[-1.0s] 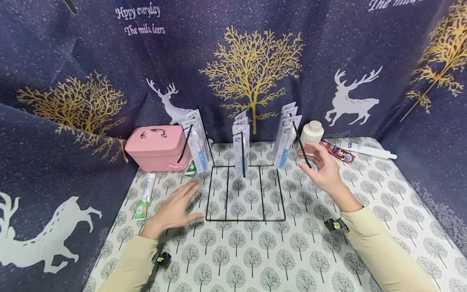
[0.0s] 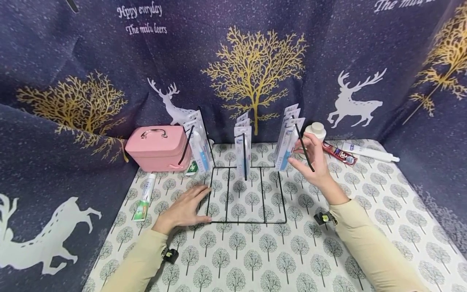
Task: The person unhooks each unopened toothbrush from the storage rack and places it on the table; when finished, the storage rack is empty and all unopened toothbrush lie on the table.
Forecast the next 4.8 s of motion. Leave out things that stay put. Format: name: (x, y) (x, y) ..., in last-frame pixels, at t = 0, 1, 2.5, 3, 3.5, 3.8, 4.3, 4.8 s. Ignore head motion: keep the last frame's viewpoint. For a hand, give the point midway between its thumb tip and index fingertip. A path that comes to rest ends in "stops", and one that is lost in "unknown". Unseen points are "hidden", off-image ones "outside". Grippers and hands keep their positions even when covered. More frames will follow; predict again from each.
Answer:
packaged blue toothbrush: (290, 146) (290, 146) (291, 163) (294, 170) (298, 179) (299, 182) (301, 188) (305, 198)
right hand: (297, 147) (292, 145) (297, 158) (300, 166) (305, 174) (306, 178) (308, 184) (313, 195)

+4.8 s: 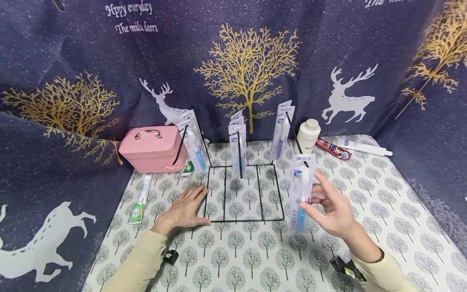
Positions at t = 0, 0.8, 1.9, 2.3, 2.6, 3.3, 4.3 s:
packaged blue toothbrush: (301, 195) (306, 211) (292, 198) (288, 196) (287, 197) stops
right hand: (309, 192) (311, 207) (291, 182) (286, 183) (287, 185) (287, 171) (285, 134)

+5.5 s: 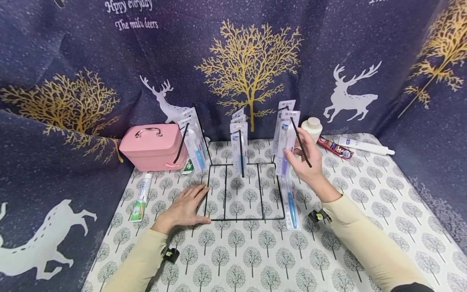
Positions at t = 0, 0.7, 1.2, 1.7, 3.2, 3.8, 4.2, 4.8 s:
packaged purple toothbrush: (287, 146) (294, 165) (300, 180) (310, 194) (307, 191) (305, 195) stops
right hand: (291, 141) (301, 162) (305, 176) (317, 193) (308, 175) (303, 182) (302, 183) (303, 187)

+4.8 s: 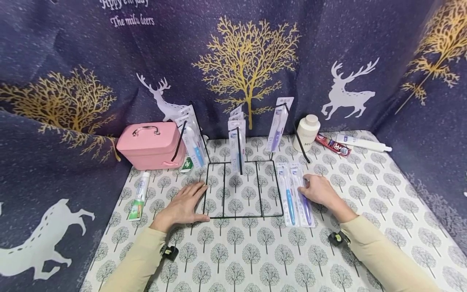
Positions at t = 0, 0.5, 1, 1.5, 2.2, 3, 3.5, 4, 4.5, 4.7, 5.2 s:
packaged purple toothbrush: (279, 125) (279, 125) (279, 125) (279, 125) (281, 126) (283, 134) (285, 141) (289, 152) (293, 161) (295, 166) (297, 177)
right hand: (301, 184) (298, 169) (294, 146) (287, 125) (283, 128) (287, 134) (288, 142) (293, 153) (297, 163) (299, 168) (302, 179)

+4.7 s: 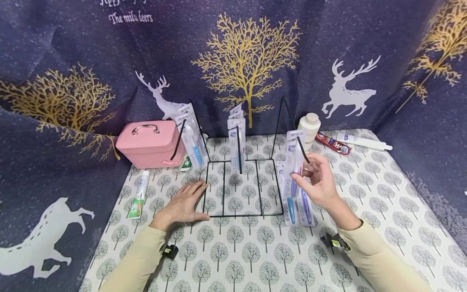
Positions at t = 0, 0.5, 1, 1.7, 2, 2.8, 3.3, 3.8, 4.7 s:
packaged purple toothbrush: (295, 165) (298, 176) (301, 184) (305, 192) (309, 195) (335, 171) (323, 184) (319, 192) (318, 193)
right hand: (299, 167) (303, 178) (306, 186) (309, 196) (316, 200) (341, 167) (324, 174) (317, 179) (316, 183)

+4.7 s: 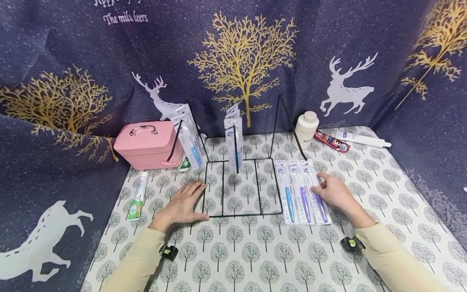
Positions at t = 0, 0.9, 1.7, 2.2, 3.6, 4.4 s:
packaged purple toothbrush: (317, 192) (316, 193) (307, 179) stops
packaged blue toothbrush: (233, 145) (233, 145) (233, 145) (233, 145) (236, 150) (238, 163)
right hand: (315, 181) (310, 176) (268, 160) (249, 150) (242, 150) (243, 162)

